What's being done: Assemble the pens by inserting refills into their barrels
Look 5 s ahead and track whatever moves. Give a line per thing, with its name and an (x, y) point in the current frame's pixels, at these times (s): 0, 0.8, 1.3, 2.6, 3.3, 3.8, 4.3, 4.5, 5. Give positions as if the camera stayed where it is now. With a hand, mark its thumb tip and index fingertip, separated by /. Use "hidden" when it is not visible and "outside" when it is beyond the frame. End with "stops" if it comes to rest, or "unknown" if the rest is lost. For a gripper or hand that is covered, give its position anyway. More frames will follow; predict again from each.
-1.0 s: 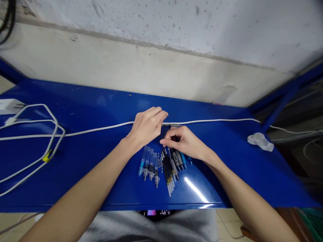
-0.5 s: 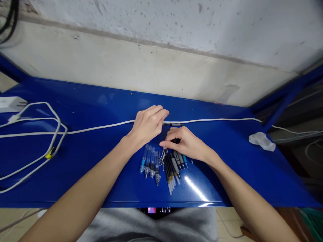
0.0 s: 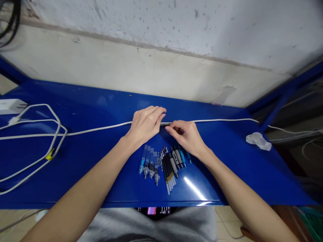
clear pen barrel with black clicker: (164, 125) (155, 123) (169, 120) (163, 121) stops
black pen grip section: (178, 130) (176, 124) (178, 121) (174, 121) (174, 121) (180, 120) (175, 121) stops
left hand: (162, 114)/(165, 113) (152, 120)/(148, 129) (169, 122)/(169, 119) (154, 123)/(158, 125) (155, 123)/(159, 126) (154, 123)/(158, 125) (158, 119)/(159, 124) stops
right hand: (166, 128)/(168, 134) (173, 126)/(174, 125) (176, 119)/(173, 122) (169, 123)/(168, 119) (167, 125)/(166, 119) (178, 121)/(175, 122) (172, 121)/(169, 121) stops

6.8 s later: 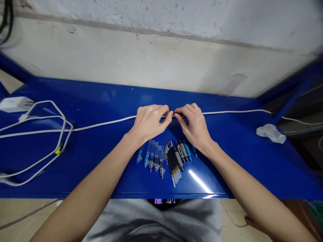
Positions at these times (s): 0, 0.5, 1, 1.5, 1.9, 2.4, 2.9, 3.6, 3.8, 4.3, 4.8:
black pen grip section: (180, 115) (182, 113) (182, 113) (188, 111) (194, 108) hidden hidden (174, 139) hidden hidden hidden
black ink refill: hidden hidden hidden (172, 109) (171, 107) (168, 103) (170, 104) stops
left hand: (170, 112)/(166, 117) (168, 111)/(173, 111) (172, 114)/(172, 115) (166, 108)/(165, 113) (159, 105)/(161, 112) stops
right hand: (176, 114)/(173, 116) (178, 112)/(176, 114) (178, 113)/(174, 113) (184, 109)/(181, 113) (190, 105)/(187, 110) (166, 144)/(168, 149) (161, 145)/(170, 149) (163, 148)/(164, 148) (165, 142)/(162, 147) (164, 145)/(161, 151) (191, 127)/(184, 124)

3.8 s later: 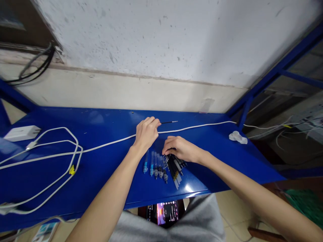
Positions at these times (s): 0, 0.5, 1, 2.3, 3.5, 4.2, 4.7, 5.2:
black pen grip section: hidden hidden hidden hidden (174, 143) (192, 154) stops
black ink refill: (166, 122) (166, 122) (166, 122) hidden hidden (178, 163) stops
left hand: (156, 123)/(159, 127) (157, 123)/(159, 127) (157, 123)/(158, 127) (160, 124)/(159, 126) (158, 124)/(156, 126) (149, 144)/(143, 151) (151, 133)/(149, 138) (148, 125)/(149, 128)
right hand: (165, 152)/(163, 157) (164, 155)/(163, 160) (183, 138)/(178, 137) (168, 134)/(168, 143) (164, 146)/(169, 151) (180, 122)/(184, 133) (180, 122)/(185, 133) (177, 124)/(186, 133)

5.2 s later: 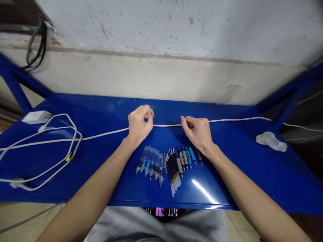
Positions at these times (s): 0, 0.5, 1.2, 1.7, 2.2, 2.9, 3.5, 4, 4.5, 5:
left hand: (147, 117)/(146, 120) (147, 123)/(144, 124) (149, 125)/(144, 124) (149, 126)/(144, 123) (149, 126)/(145, 123) (149, 126)/(146, 123) (149, 126)/(145, 124) (149, 126)/(146, 124) (149, 126)/(146, 124) (142, 136)/(146, 133)
right hand: (183, 118)/(193, 130) (187, 126)/(192, 130) (194, 129)/(199, 127) (190, 129)/(195, 132) (195, 131)/(203, 128) (194, 131)/(202, 128) (191, 132)/(197, 131) stops

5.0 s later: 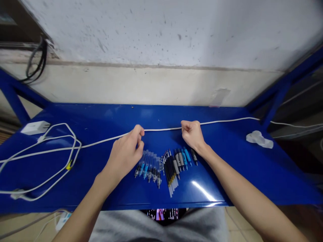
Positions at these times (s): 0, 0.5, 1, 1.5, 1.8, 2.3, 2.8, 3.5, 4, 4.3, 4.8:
clear pen barrel with black clicker: (139, 167) (138, 161) (155, 116) (151, 117) (153, 118) (155, 117) (154, 117) (155, 117) hidden hidden hidden
black ink refill: (174, 169) (174, 169) (174, 169) (174, 169) (174, 169) (174, 169) (169, 170) (171, 119) (173, 117) (172, 118) (170, 121)
left hand: (140, 141)/(144, 138) (142, 155)/(139, 157) (157, 117)/(155, 115) (150, 117)/(153, 117) (152, 117)/(154, 118) (153, 117)/(156, 116) (152, 118)/(159, 116) (156, 119)/(160, 116) (166, 126)/(166, 129) (165, 128)/(168, 132) (164, 127)/(164, 133)
right hand: (187, 135)/(191, 132) (186, 135)/(189, 133) (185, 136)/(187, 136) (172, 145)/(164, 132) (177, 189)/(161, 146) (175, 187)/(158, 144) (175, 184)/(155, 143) (166, 133)/(176, 92) (166, 128)/(180, 103) (166, 130)/(178, 104) (164, 133)/(174, 107)

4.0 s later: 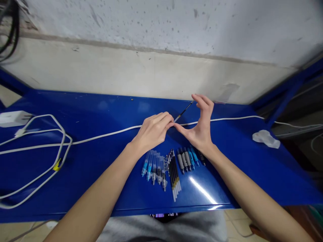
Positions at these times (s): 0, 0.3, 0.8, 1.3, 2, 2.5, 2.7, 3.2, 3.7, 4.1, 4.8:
black ink refill: (184, 112) (183, 113) (180, 116) (181, 115) (182, 114) (172, 115) (170, 119) (168, 117) (169, 119) (169, 119) (170, 120)
left hand: (172, 122)/(172, 126) (172, 124)/(174, 129) (171, 123)/(170, 129) (172, 125)/(169, 132) (173, 125)/(169, 131) (167, 117)/(167, 119) (172, 122)/(170, 119) (165, 118)/(165, 122) (163, 120)/(166, 124) (162, 120)/(166, 125) (165, 123)/(171, 123)
right hand: (174, 125)/(192, 95) (175, 126)/(191, 97) (172, 130)/(186, 100) (175, 128)/(187, 99) (176, 126)/(188, 102) (185, 122)/(187, 110) (185, 117)/(190, 106) (168, 145)/(168, 145) (165, 153)/(166, 160) (168, 147)/(167, 156) (177, 122)/(174, 123)

